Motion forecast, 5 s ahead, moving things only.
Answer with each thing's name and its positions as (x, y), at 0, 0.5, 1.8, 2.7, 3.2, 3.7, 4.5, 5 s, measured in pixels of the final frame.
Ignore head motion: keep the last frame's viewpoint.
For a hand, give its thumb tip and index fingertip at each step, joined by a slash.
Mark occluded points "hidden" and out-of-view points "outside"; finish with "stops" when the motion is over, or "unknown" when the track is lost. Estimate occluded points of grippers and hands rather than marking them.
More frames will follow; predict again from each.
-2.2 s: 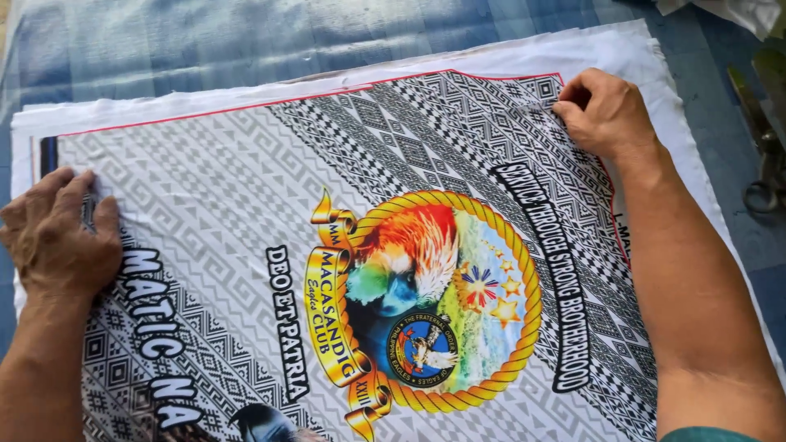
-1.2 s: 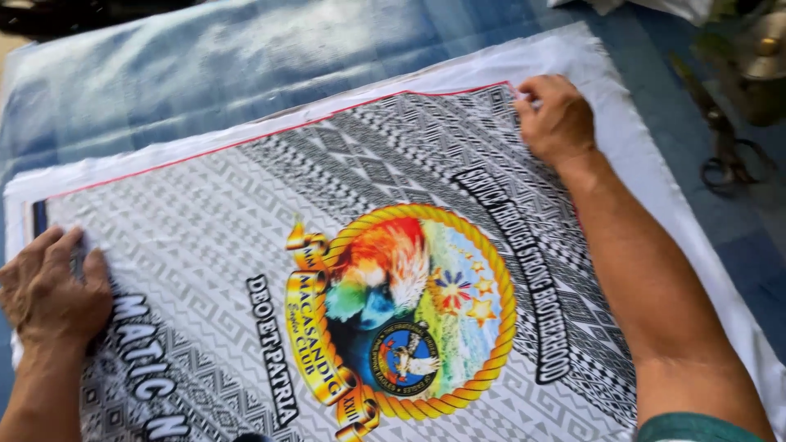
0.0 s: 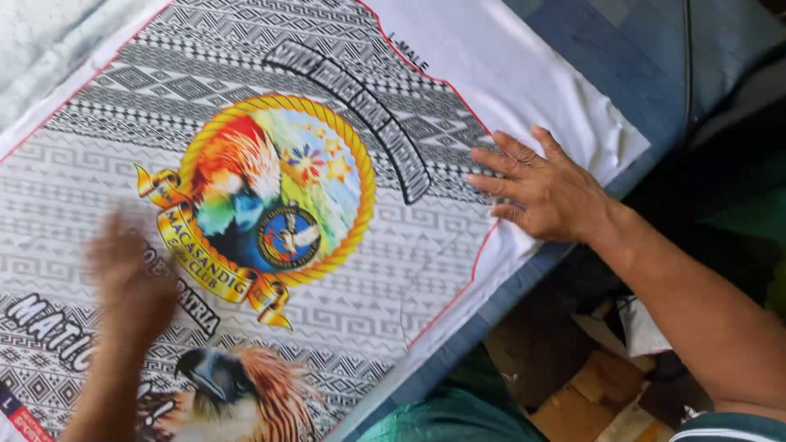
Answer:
left hand: (178, 252)/(142, 212) (502, 313)/(516, 271) (379, 58)/(386, 42) outside unknown
right hand: (492, 209)/(470, 179) (544, 205)/(533, 196) (522, 177)/(524, 176) (514, 160)/(517, 162) (518, 156)/(520, 163) (520, 166)/(520, 171) (519, 184)/(517, 194) unknown

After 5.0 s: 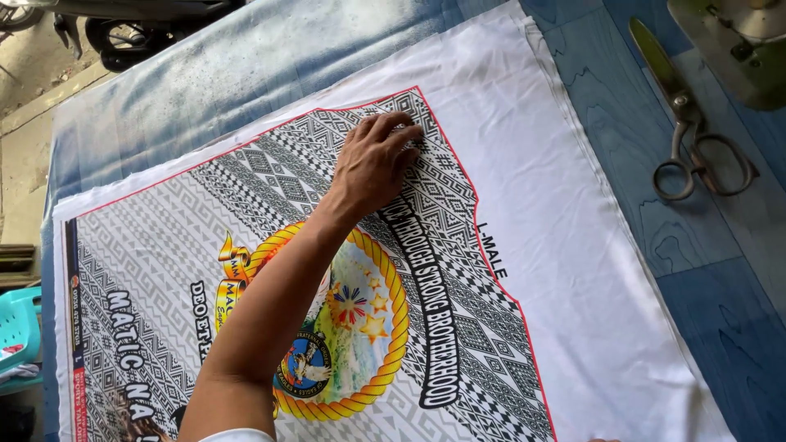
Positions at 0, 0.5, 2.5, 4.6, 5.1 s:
white fabric shirt panel with eagle emblem print: (292, 338) (292, 338) (292, 338) (322, 308) (309, 308)
left hand: (417, 148)/(421, 130) (421, 260)/(425, 226) outside (86, 206)/(87, 206) (89, 203)/(88, 206)

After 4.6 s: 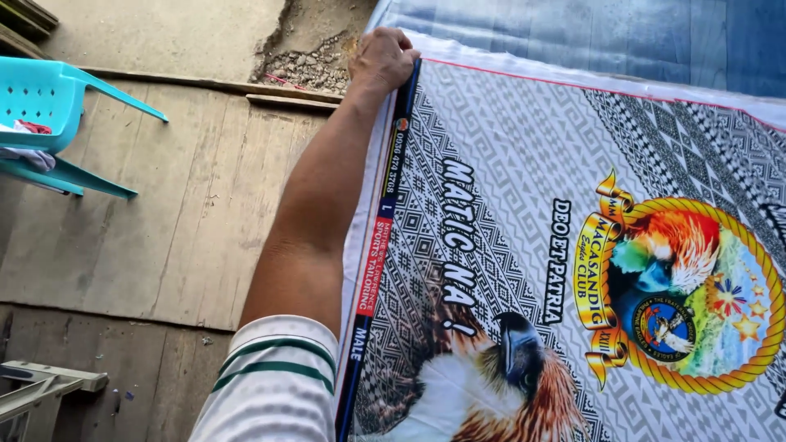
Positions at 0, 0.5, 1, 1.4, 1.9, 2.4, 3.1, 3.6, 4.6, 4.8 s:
left hand: (420, 53)/(415, 53) (425, 52)/(414, 53) (412, 50)/(405, 49) (459, 68)/(466, 54) outside outside outside outside outside outside

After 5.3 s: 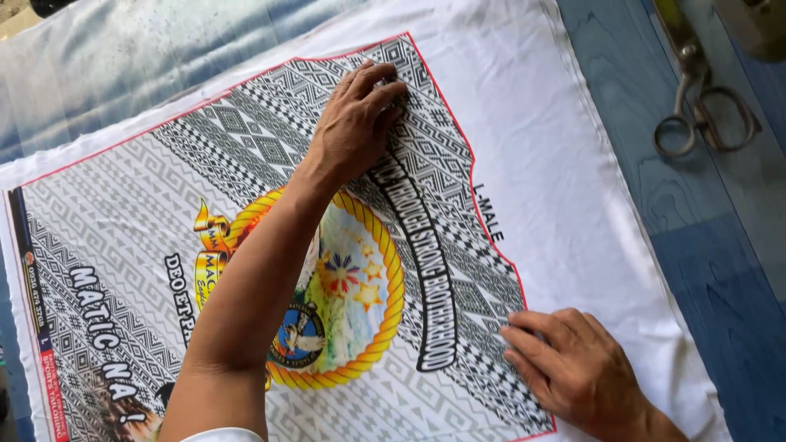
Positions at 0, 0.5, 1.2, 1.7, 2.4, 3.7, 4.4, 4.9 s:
white fabric shirt panel with eagle emblem print: (273, 297) (273, 297) (273, 297) (273, 297) (273, 297) (317, 295) (304, 299) (311, 299)
left hand: (399, 108)/(407, 83) (393, 71)/(405, 50) outside/(169, 413) outside outside/(192, 437) (27, 203)/(25, 197) (18, 220)/(23, 201) (24, 209)/(19, 207)
right hand: (506, 349)/(504, 330) (506, 342)/(503, 327) (505, 358)/(497, 342) outside outside (273, 77)/(265, 62) (223, 99)/(222, 85) (214, 101)/(216, 101)

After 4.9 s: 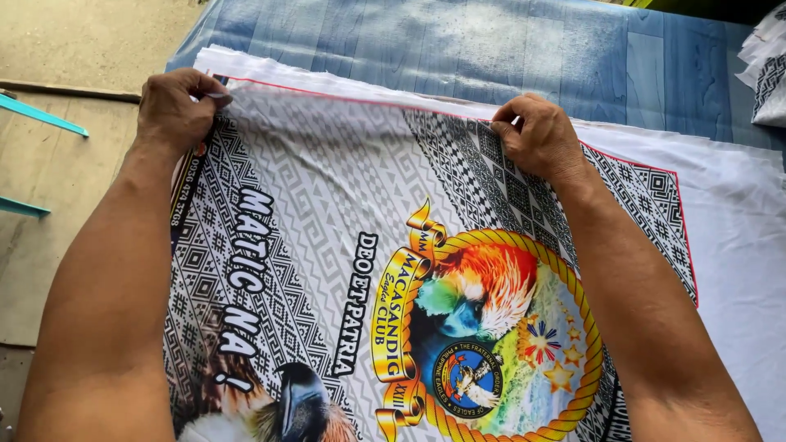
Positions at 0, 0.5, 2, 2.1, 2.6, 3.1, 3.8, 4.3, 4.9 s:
white fabric shirt panel with eagle emblem print: (430, 331) (429, 325) (447, 322) (445, 324) (441, 324) (434, 319) (441, 324) (431, 325) (425, 326)
left hand: (223, 100)/(223, 96) (233, 84)/(232, 72) (227, 83)/(216, 90) (225, 83)/(219, 90) (229, 78)/(226, 88) (236, 81)/(216, 83) (216, 81)/(216, 88) (225, 72)/(214, 59) (279, 220)/(278, 169)
right hand: (497, 125)/(497, 125) (494, 123)/(497, 111) (499, 123)/(501, 110) (500, 122)/(501, 111) (500, 121)/(501, 109) (498, 126)/(502, 110) (495, 125)/(501, 113) (453, 176)/(454, 144) (463, 173)/(461, 149)

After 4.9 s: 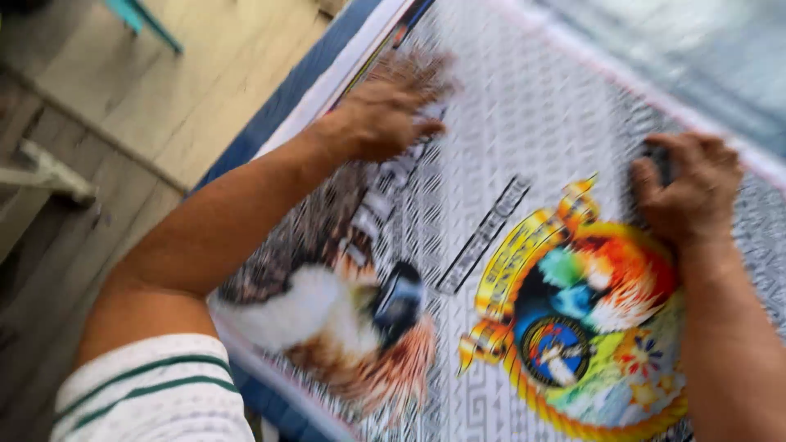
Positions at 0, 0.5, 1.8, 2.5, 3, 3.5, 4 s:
left hand: (445, 128)/(462, 81) (313, 338)/(321, 307) outside outside (174, 285)/(187, 257) (176, 269)/(191, 260) (172, 267)/(188, 276)
right hand: (638, 165)/(651, 139) (542, 286)/(544, 264) outside outside outside outside outside

